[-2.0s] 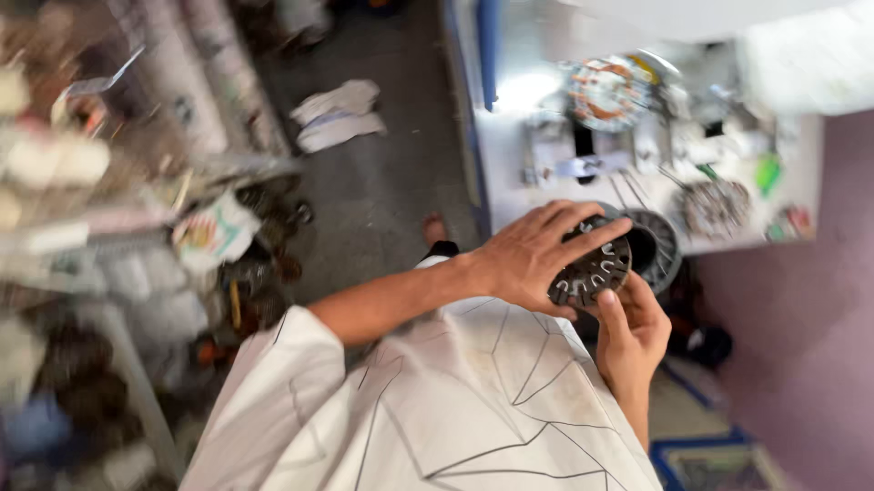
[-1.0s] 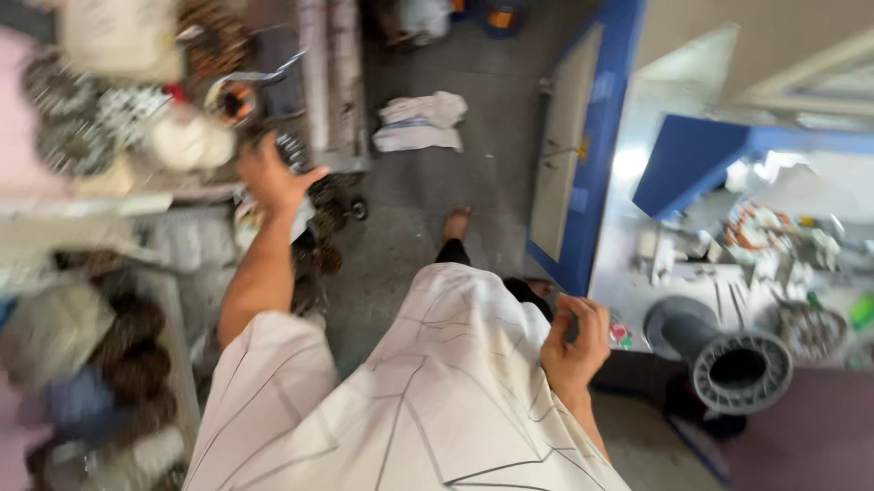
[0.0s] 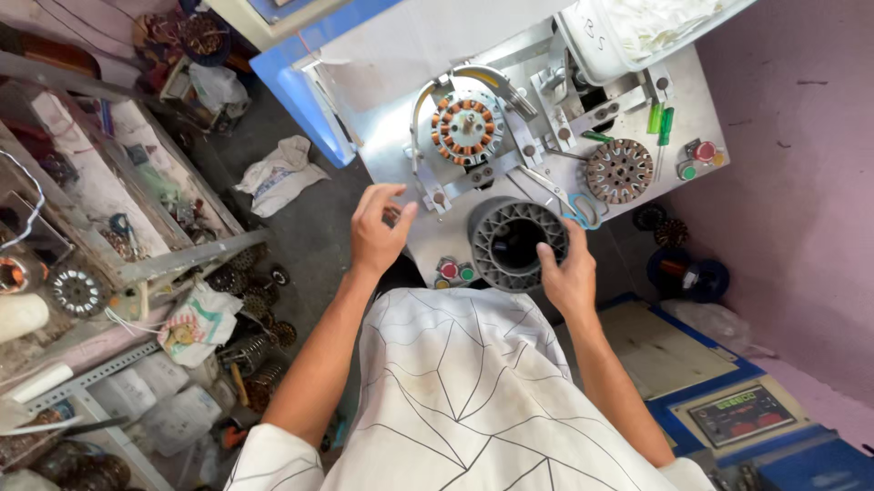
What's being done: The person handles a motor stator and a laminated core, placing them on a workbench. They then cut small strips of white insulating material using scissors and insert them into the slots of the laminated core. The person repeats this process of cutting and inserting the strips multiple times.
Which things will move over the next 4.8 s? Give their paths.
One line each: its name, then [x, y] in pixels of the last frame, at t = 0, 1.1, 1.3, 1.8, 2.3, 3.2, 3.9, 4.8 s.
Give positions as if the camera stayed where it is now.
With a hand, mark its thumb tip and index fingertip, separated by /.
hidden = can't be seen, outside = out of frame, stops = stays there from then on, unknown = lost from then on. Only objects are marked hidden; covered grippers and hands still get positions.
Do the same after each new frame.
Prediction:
brown laminated core with white slot liners: [619, 170] [619, 170] [619, 170] [619, 170] [619, 170] [589, 169] [490, 236] [319, 295]
grey plastic spool: [519, 245] [476, 224] [476, 224] [476, 224] [472, 221] [461, 213] stops
left hand: [413, 205]/[403, 188] [454, 170]/[417, 137] [455, 167]/[418, 134] [424, 228]/[421, 220] [436, 214]/[429, 200] [442, 222]/[426, 200] [482, 255]/[484, 207] [358, 305]/[315, 251]
right hand: [541, 246]/[563, 221] [476, 156]/[486, 132] [458, 145]/[481, 106] [490, 198]/[501, 161] [495, 213]/[501, 178] [555, 198]/[606, 139] [480, 288]/[491, 186] [378, 347]/[334, 268]

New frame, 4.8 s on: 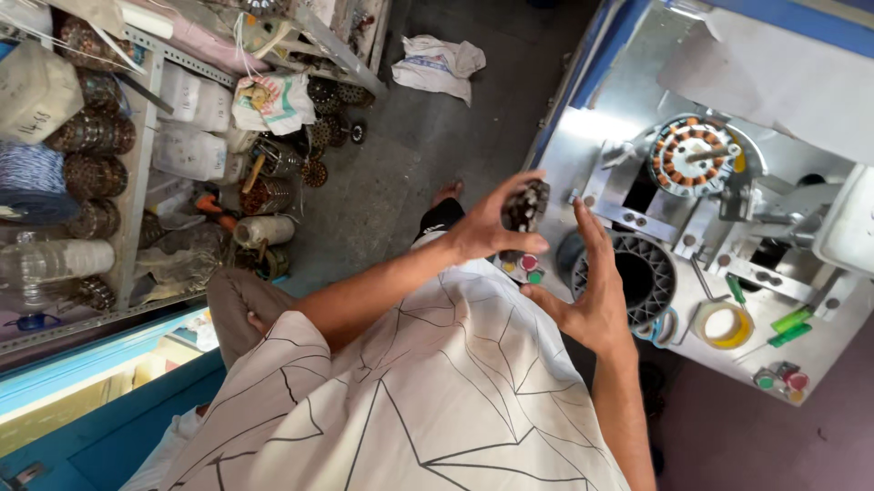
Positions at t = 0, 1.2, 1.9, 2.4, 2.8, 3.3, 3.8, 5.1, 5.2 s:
brown laminated core with white slot liners: [523, 209] outside outside outside outside outside stops
left hand: [539, 248]/[542, 172] outside outside outside outside outside [298, 26]/outside outside outside
right hand: [523, 293]/[583, 210] [460, 188]/[488, 163] [456, 179]/[481, 160] [456, 183]/[479, 164] [470, 190]/[492, 174] [473, 196]/[495, 180] [459, 199]/[479, 184] [454, 138]/[460, 141] [455, 143]/[462, 146]

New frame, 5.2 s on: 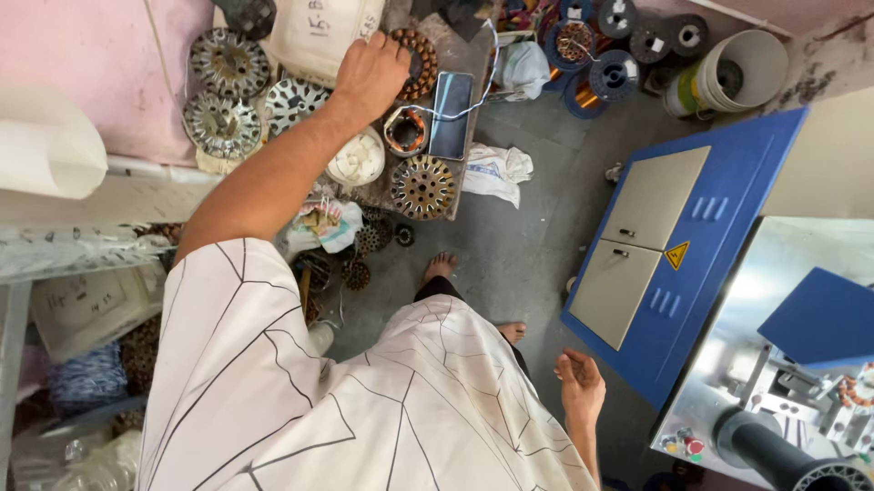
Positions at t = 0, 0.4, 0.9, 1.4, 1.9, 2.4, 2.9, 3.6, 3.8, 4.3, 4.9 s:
copper-wound stator with shaft and lead wires: [408, 64] [409, 53] outside outside outside outside outside outside outside outside outside
left hand: [397, 69]/[393, 56] [427, 56]/[413, 48] outside/[785, 483] outside outside outside outside outside outside outside outside
right hand: [564, 356]/[565, 352] [566, 384]/[568, 379] outside/[794, 469] outside outside outside outside outside outside outside outside

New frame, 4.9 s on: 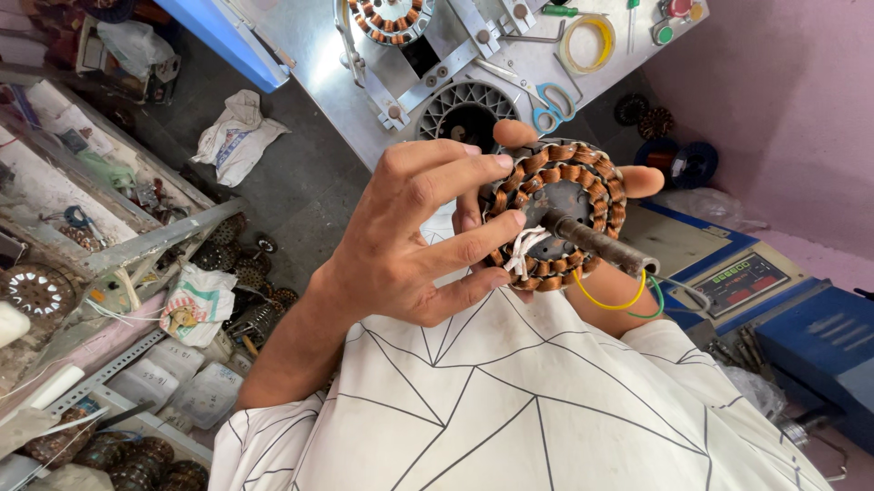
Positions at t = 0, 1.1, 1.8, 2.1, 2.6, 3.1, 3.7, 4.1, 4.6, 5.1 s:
copper-wound stator with shaft and lead wires: [554, 214] [598, 172] [589, 138] [594, 134] [593, 131] [608, 127] [598, 118] [582, 118] [495, 140] [471, 109]
left hand: [507, 271]/[514, 225] [588, 233]/[675, 90] [620, 146]/[644, 70] [629, 137]/[650, 81] [628, 133]/[646, 78] [632, 120]/[645, 75] [618, 101]/[635, 63] [542, 53]/[630, 55] [448, 96]/[529, 85] [407, 58]/[482, 44]
right hand: [664, 175]/[503, 139] [637, 151]/[604, 125] [630, 162]/[624, 144] [639, 149]/[628, 130] [630, 157]/[623, 140] [621, 169]/[613, 156] [608, 205]/[595, 190] outside [527, 453]/[560, 458] [481, 145]/[488, 99]

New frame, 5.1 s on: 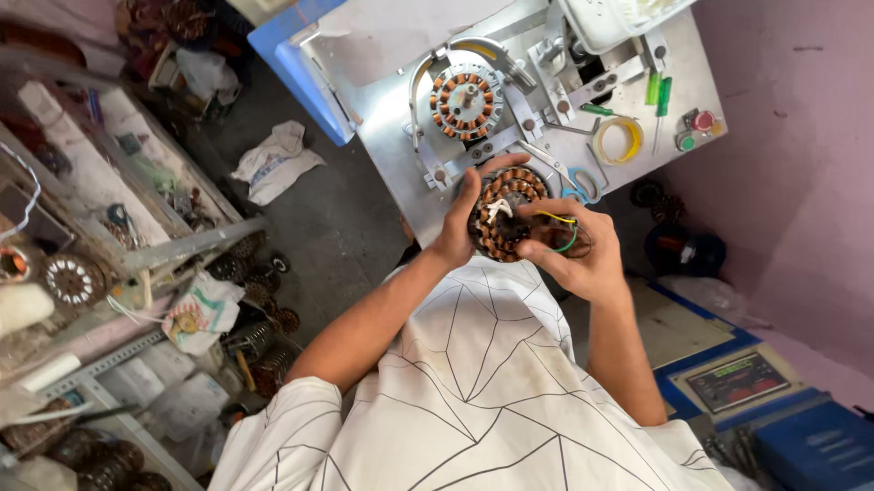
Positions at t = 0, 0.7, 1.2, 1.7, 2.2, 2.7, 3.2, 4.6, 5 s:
copper-wound stator with shaft and lead wires: [512, 214] [559, 202] [512, 203] [279, 257] [67, 263] outside outside hidden hidden
left hand: [466, 166]/[526, 158] [482, 115]/[424, 72] [469, 213]/[461, 161] [323, 274]/[283, 231] [59, 256]/[19, 249] outside outside [200, 338]/[198, 337] [161, 329]/[165, 330]
right hand: [518, 248]/[529, 211] [583, 200]/[584, 198] [514, 215]/[521, 208] [290, 290]/[282, 278] [103, 296]/[64, 261] [232, 224]/[243, 209] [252, 219]/[267, 207] [318, 244]/[325, 242] [330, 254]/[336, 255]

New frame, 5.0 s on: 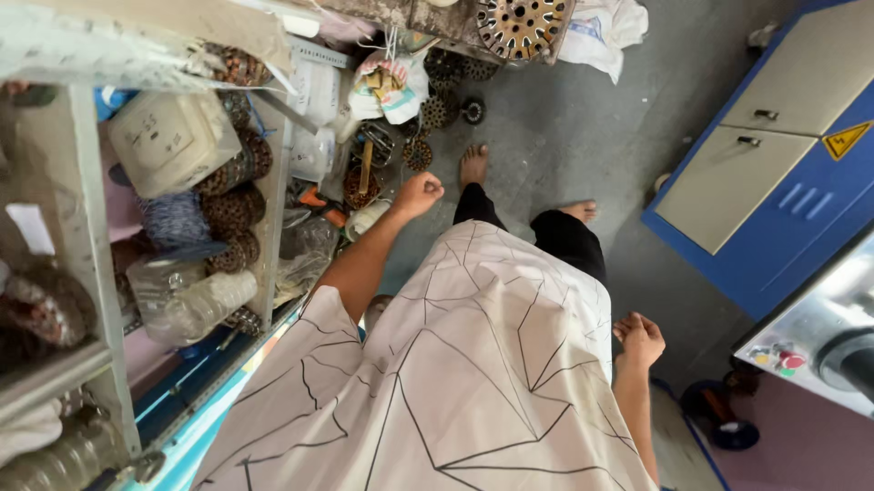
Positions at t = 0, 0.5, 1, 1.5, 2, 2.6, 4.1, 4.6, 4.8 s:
thin yellowish laminated core: [437, 108] [437, 108] [425, 123] [413, 106] [488, 124] outside outside outside outside
left hand: [455, 183]/[447, 178] [444, 142]/[428, 132] [441, 137]/[400, 129] [431, 111]/[386, 108] [503, 153]/[486, 97] outside outside outside outside
right hand: [636, 305]/[631, 305] [635, 255]/[636, 257] [627, 219]/[630, 216] [623, 222]/[626, 221] [629, 260]/[630, 258] outside unknown

